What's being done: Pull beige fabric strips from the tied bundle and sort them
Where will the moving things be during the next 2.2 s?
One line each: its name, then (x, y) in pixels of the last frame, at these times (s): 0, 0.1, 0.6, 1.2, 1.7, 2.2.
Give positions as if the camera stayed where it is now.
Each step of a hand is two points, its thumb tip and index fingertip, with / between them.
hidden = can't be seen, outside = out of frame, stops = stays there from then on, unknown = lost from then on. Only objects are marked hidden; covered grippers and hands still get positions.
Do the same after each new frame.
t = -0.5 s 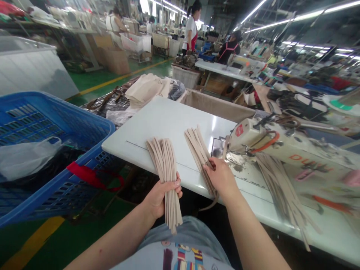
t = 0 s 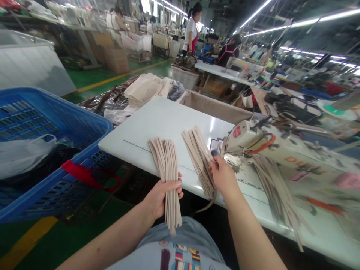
single beige fabric strip: hidden hidden (191, 168) (184, 183) (182, 186) (183, 188)
left hand: (181, 183)/(181, 177) (181, 184)/(181, 177) (187, 180)/(185, 175) (184, 180)/(182, 177) stops
right hand: (212, 163)/(208, 161) (211, 164)/(207, 162) (195, 176)/(196, 174) (206, 172)/(205, 171) (206, 174)/(206, 172) (201, 182)/(199, 179)

